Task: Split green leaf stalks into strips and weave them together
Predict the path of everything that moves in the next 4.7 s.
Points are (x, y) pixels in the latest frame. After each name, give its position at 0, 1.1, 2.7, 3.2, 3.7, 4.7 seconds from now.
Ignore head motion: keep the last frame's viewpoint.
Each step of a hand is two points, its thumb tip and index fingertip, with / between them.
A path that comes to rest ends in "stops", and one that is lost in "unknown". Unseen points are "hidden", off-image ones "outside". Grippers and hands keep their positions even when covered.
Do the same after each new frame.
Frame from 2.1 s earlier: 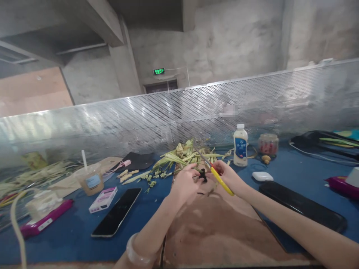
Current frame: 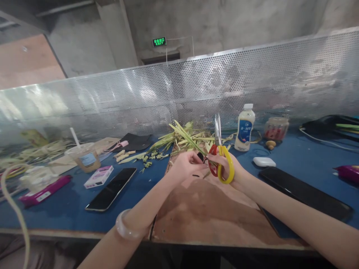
scissors with yellow and red handles: (220, 155) (221, 156) hidden (232, 177) (228, 178) (227, 177)
green leaf stalk split into strips: (194, 143) (194, 146) (178, 138) (178, 138) (179, 140) (178, 142)
left hand: (209, 167)/(200, 165) (206, 165)/(209, 162) (196, 156)/(194, 144) (195, 158)/(194, 144) (195, 158)/(195, 146) (197, 162)/(198, 148)

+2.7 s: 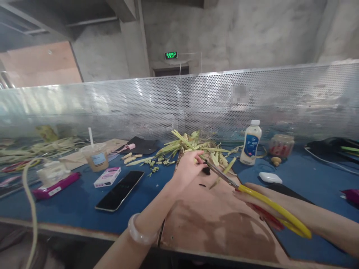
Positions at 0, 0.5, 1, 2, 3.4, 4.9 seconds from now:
scissors with yellow and red handles: hidden (240, 189) (236, 189) (235, 188) (234, 188) (232, 187)

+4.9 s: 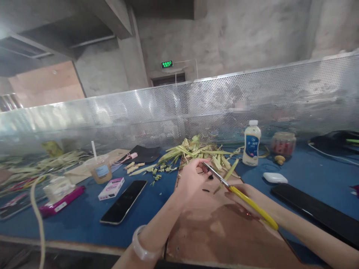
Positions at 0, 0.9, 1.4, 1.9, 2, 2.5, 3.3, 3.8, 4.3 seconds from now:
scissors with yellow and red handles: (236, 191) (235, 191) (235, 191) (235, 191) (234, 191) (249, 183) (254, 188) (256, 187) (252, 181)
green leaf stalk split into strips: (190, 155) (189, 156) (190, 155) (190, 156) (190, 156) (189, 163) (208, 184) stops
left hand: (210, 173)/(209, 163) (211, 174)/(211, 164) (212, 175)/(212, 165) (212, 175)/(212, 165) (212, 175)/(212, 165) (206, 181)/(206, 171) outside (204, 196)/(206, 198) (177, 213)/(179, 210)
right hand: (224, 195)/(231, 202) (226, 196)/(233, 202) (224, 195)/(231, 201) (224, 195)/(232, 202) (224, 195)/(233, 202) (235, 183)/(237, 187) (242, 182)/(244, 184) (242, 180)/(246, 183) (243, 177)/(246, 178)

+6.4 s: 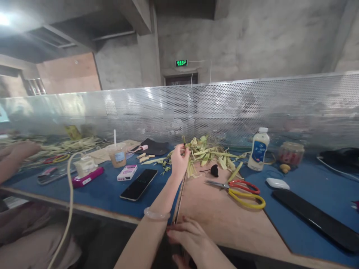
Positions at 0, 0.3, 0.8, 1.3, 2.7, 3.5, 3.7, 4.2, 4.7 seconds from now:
green leaf stalk split into strips: (187, 155) (189, 159) (194, 162) (189, 174) (200, 169) (201, 176) (200, 176) (199, 169) (201, 163)
left hand: (188, 148)/(187, 146) (185, 146)/(185, 145) (190, 149)/(191, 148) (198, 159)/(198, 159) (202, 163)/(202, 163) (202, 166)/(201, 160) (203, 167)/(201, 161) (205, 167)/(205, 163) (203, 163)/(203, 163)
right hand: (182, 252)/(169, 230) (181, 255)/(165, 242) (195, 160)/(194, 155) (198, 165)/(193, 163) (203, 161)/(201, 160) (205, 166)/(200, 161) (205, 166)/(199, 161) (204, 161)/(202, 161) (204, 159)/(202, 160)

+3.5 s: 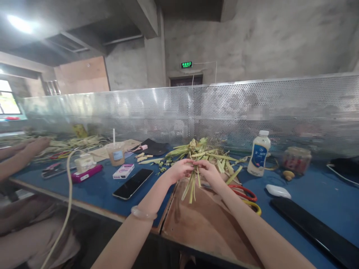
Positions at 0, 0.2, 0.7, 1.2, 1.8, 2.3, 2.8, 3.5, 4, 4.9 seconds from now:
green leaf stalk split into strips: (193, 179) (193, 180) (192, 172) (194, 166) (191, 170) (193, 166) (197, 159) (196, 155) (194, 156) (189, 156)
left hand: (196, 169)/(196, 164) (196, 170)/(196, 164) (198, 171)/(199, 166) (196, 167)/(197, 167) (196, 168)/(196, 167) (194, 169)/(196, 163) (192, 165)/(195, 159) (194, 158)/(195, 152) (191, 159)/(196, 159) (190, 159)/(191, 157)
right hand: (199, 169)/(194, 165) (199, 169)/(194, 165) (198, 164)/(196, 164) (198, 162)/(196, 163) (197, 166)/(194, 165) (200, 163)/(198, 163) (201, 163)/(201, 164) (197, 164)/(198, 165) (198, 164)/(198, 164) (198, 191)/(188, 168)

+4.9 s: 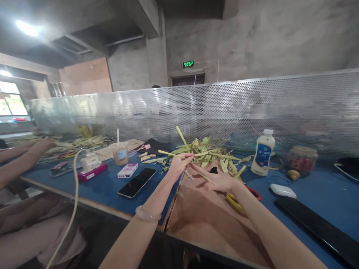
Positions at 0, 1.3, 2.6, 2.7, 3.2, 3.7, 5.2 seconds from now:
green leaf stalk split into strips: (192, 155) (192, 155) (194, 156) (194, 155) (195, 153) (197, 155) (198, 162)
left hand: (194, 158)/(194, 156) (192, 158)/(196, 156) (194, 159)/(183, 141) (195, 158)/(179, 141) (195, 157)/(182, 146) (197, 157)/(195, 157) (199, 164)/(201, 160)
right hand: (203, 190)/(192, 167) (196, 169)/(192, 157) (198, 167)/(194, 158) (198, 167)/(194, 158) (198, 167)/(195, 156) (199, 165)/(199, 155) (201, 164)/(198, 159)

